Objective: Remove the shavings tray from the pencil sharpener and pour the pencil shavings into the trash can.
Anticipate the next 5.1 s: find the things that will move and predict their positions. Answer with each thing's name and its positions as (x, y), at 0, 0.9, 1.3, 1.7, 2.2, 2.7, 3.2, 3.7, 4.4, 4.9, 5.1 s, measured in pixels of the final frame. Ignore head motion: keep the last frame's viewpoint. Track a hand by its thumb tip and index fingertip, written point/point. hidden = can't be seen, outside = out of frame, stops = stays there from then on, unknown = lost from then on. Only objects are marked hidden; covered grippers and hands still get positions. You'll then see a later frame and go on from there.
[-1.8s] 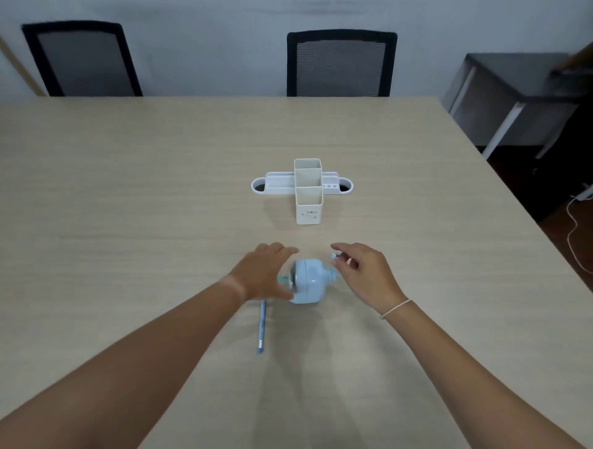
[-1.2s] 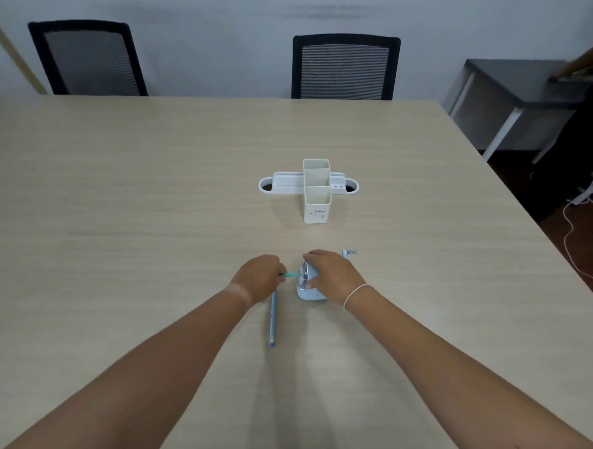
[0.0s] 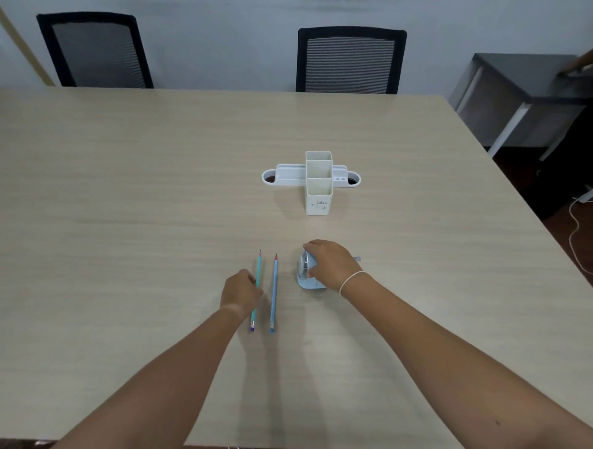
light blue pencil sharpener: (310, 272) (321, 267) (324, 267) (323, 267) (324, 267) (326, 268) stops
green pencil: (257, 289) (268, 268) stops
translucent shavings tray: hidden hidden hidden (333, 280) (342, 274) (392, 278) (467, 291) outside outside outside outside
left hand: (258, 290)/(255, 284) (318, 261)/(314, 240) (319, 273)/(320, 246) (317, 272)/(320, 245) (319, 271)/(321, 244) (327, 269)/(324, 239) (410, 265)/(413, 243) (508, 448)/(519, 423) outside outside outside
right hand: (310, 269)/(307, 248) (378, 247)/(374, 234) (333, 293)/(335, 272) (323, 293)/(327, 269) (346, 288)/(342, 262) (402, 300)/(400, 278) (471, 313)/(481, 287) outside outside outside outside

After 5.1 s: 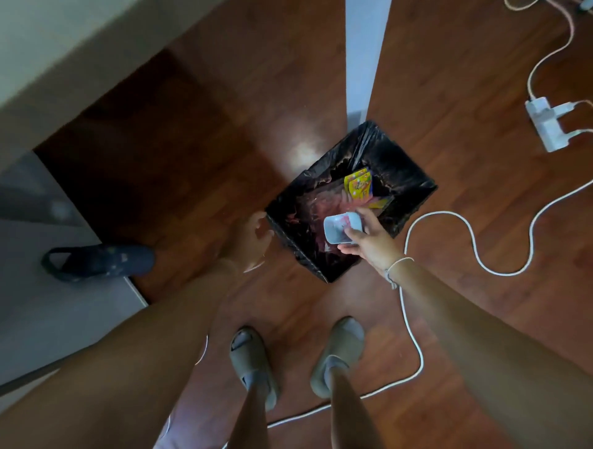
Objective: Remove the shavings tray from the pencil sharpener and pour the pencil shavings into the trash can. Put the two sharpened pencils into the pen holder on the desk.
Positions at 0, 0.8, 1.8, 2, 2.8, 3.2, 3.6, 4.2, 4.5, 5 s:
translucent shavings tray: (342, 228) (335, 246) (335, 241) (347, 236) outside hidden hidden outside outside outside
left hand: (269, 234)/(264, 218) (295, 239)/(281, 220) (297, 240)/(283, 221) (303, 239)/(291, 216) outside unknown
right hand: (343, 225)/(345, 212) (340, 274)/(329, 247) (334, 256)/(334, 233) (348, 237)/(358, 225) outside unknown

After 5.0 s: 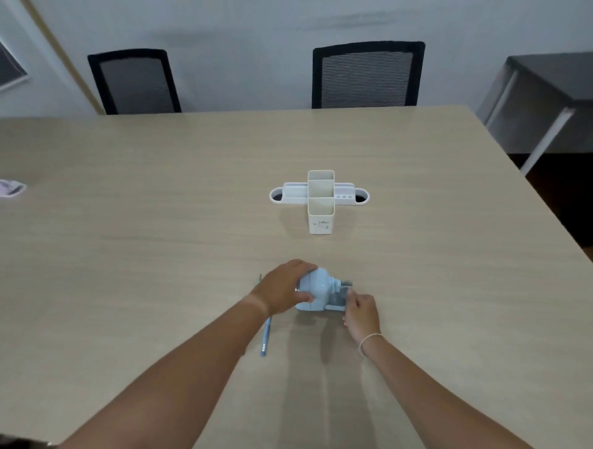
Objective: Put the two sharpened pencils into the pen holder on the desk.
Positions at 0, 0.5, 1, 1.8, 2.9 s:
green pencil: (260, 279) (260, 279) (260, 279) (236, 308) (301, 173)
blue pencil: (268, 328) (268, 328) (268, 328) (261, 312) (346, 185)
left hand: (312, 297)/(316, 266) (312, 297)/(315, 265) (263, 289)/(261, 272) (239, 308)/(237, 304) (301, 181)/(300, 176)
right hand: (348, 288)/(346, 308) (342, 293)/(326, 300) (319, 325)/(308, 329) (263, 323)/(262, 323) (345, 192)/(340, 192)

